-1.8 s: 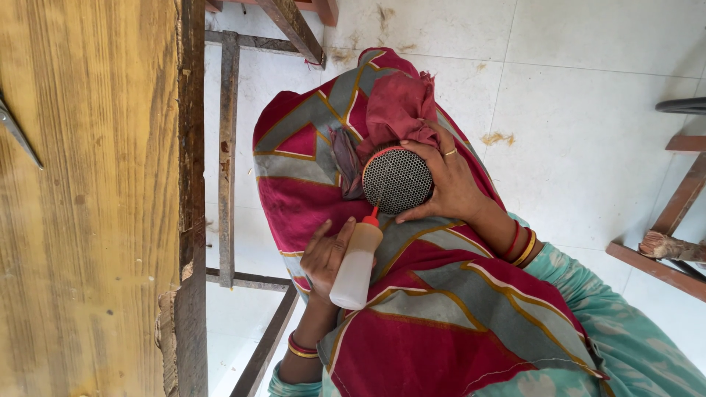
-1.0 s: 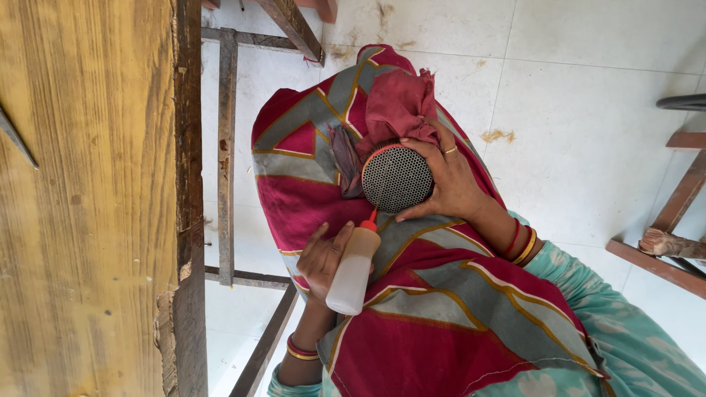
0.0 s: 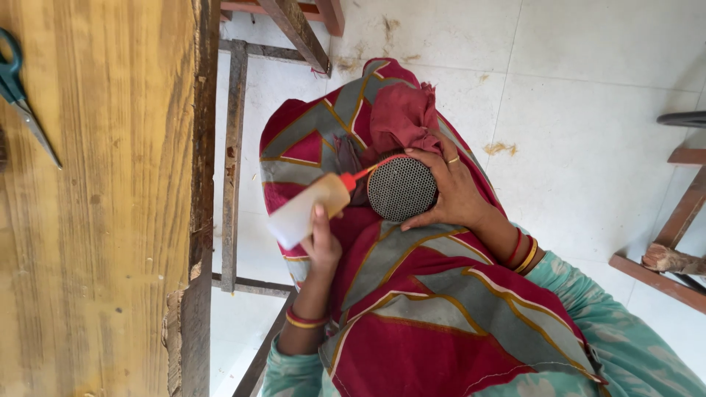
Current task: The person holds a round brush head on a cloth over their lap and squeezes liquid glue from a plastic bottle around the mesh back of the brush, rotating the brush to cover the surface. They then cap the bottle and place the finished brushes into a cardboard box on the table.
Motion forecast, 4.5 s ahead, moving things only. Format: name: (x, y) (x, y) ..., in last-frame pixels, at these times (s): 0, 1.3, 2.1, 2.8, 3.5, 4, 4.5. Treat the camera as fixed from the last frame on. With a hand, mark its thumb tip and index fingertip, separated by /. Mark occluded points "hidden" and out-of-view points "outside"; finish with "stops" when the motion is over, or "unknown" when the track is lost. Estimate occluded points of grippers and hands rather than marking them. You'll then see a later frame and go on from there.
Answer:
plastic glue bottle with red nozzle: (311, 208) (357, 229) (357, 235) (359, 236) (359, 236) (359, 239) (359, 243)
left hand: (319, 207)/(326, 194) (379, 219)/(355, 194) (382, 224)/(353, 192) (384, 224)/(354, 195) (383, 229)/(352, 194) (383, 231)/(352, 197) (381, 233)/(351, 201)

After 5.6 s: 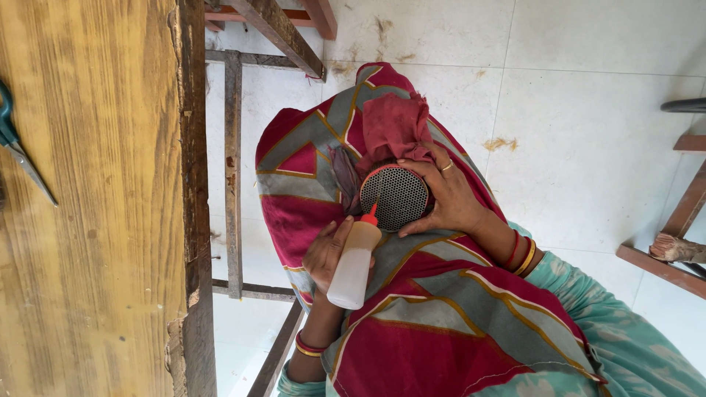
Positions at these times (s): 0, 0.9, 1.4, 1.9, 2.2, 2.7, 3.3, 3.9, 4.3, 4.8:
plastic glue bottle with red nozzle: (354, 262) (354, 265) (354, 266) (353, 268) (351, 271) (350, 274) (352, 273) (350, 275) (351, 279) (351, 281)
left hand: (376, 253)/(349, 223) (377, 254)/(347, 223) (376, 255)/(347, 224) (374, 255)/(344, 226) (374, 259)/(342, 227) (373, 263)/(343, 231) (374, 261)/(343, 232) (372, 263)/(341, 233) stops

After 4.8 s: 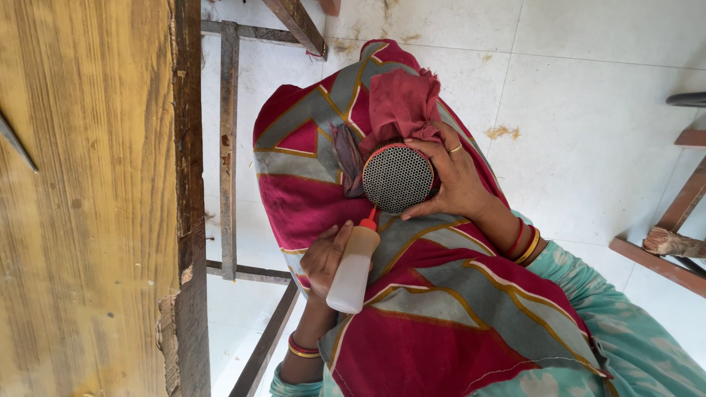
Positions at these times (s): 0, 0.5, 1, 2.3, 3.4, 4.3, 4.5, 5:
plastic glue bottle with red nozzle: (353, 268) (353, 269) (333, 230) (360, 221) (358, 223) stops
left hand: (372, 252)/(345, 223) (373, 255)/(346, 223) (356, 224)/(338, 191) (385, 211)/(351, 177) (383, 212)/(353, 184) (378, 220)/(351, 190) stops

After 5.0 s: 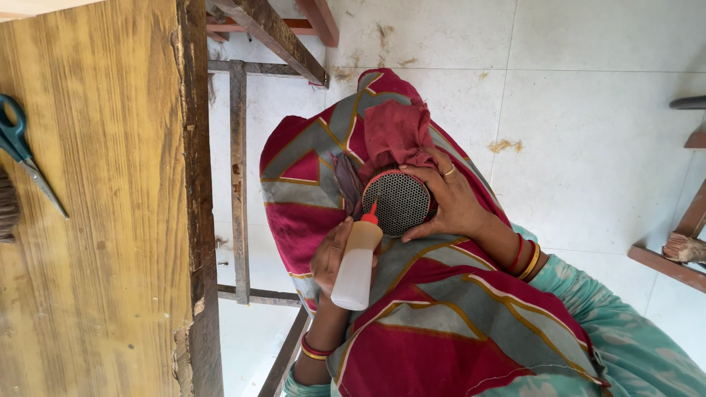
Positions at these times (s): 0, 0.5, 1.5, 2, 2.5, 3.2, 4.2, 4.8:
plastic glue bottle with red nozzle: (356, 262) (359, 261) (357, 266) (357, 267) (358, 269) (356, 272) (340, 209) (366, 173)
round brush head with mesh back: (396, 204) (397, 203) (396, 201) (396, 200) (396, 200) (396, 198) (377, 215) (367, 211)
left hand: (378, 251)/(351, 225) (378, 243)/(348, 219) (377, 252)/(345, 225) (377, 253)/(345, 226) (376, 255)/(346, 228) (377, 260)/(345, 232) (359, 221)/(348, 204) (378, 240)/(330, 181)
right hand: (406, 242)/(405, 169) (406, 242)/(405, 169) (406, 239)/(405, 166) (405, 238)/(406, 165) (406, 238)/(406, 166) (406, 237)/(407, 165) (356, 232)/(337, 181) (361, 194)/(355, 167)

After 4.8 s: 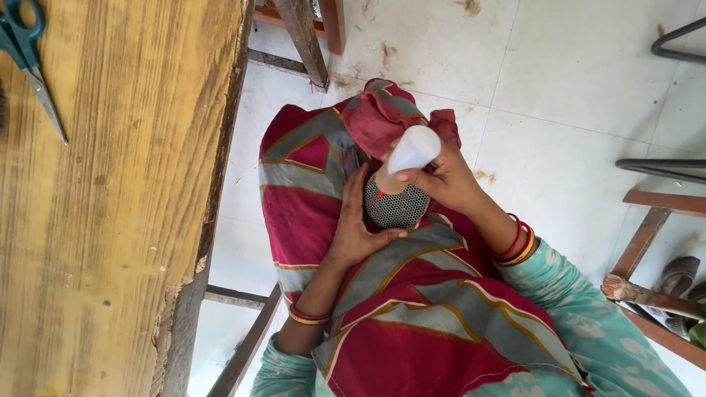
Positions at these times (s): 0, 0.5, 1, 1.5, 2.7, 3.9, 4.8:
plastic glue bottle with red nozzle: (406, 159) (445, 134) (446, 130) (443, 135) (429, 126) (450, 127) (468, 167)
round brush head with mesh back: (396, 198) (400, 194) (393, 200) (393, 200) (393, 200) (380, 194) (403, 161)
red cloth rag: (388, 122) (388, 122) (388, 122) (388, 122) (408, 137) (364, 102) (364, 102)
left hand: (406, 227)/(365, 164) (410, 228)/(373, 161) (384, 188)/(376, 174) (382, 178)/(380, 175) (395, 148)/(403, 136) (364, 190)/(329, 149) (418, 191)/(370, 132)
right hand: (399, 179)/(395, 152) (451, 139)/(439, 119) (456, 129)/(438, 117) (451, 133)/(434, 121) (445, 116)/(418, 125) (469, 119)/(444, 119) (456, 177)/(468, 146)

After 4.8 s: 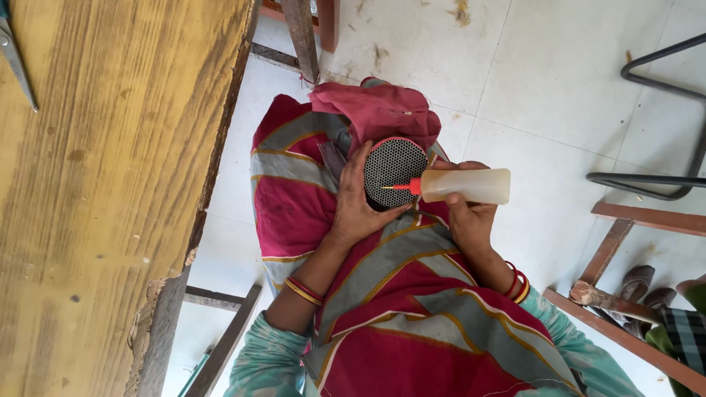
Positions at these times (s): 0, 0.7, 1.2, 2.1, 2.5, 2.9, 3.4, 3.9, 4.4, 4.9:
plastic glue bottle with red nozzle: (462, 185) (445, 208) (438, 216) (436, 222) (433, 222) (434, 224) (435, 225) (435, 229) (428, 231) (425, 232)
right hand: (451, 194)/(462, 164) (422, 217)/(446, 187) (410, 224)/(434, 197) (410, 233)/(430, 204) (408, 233)/(429, 205) (409, 235)/(428, 207) (410, 237)/(429, 209) (410, 242)/(430, 212) (405, 243)/(422, 215) (400, 243)/(418, 216)

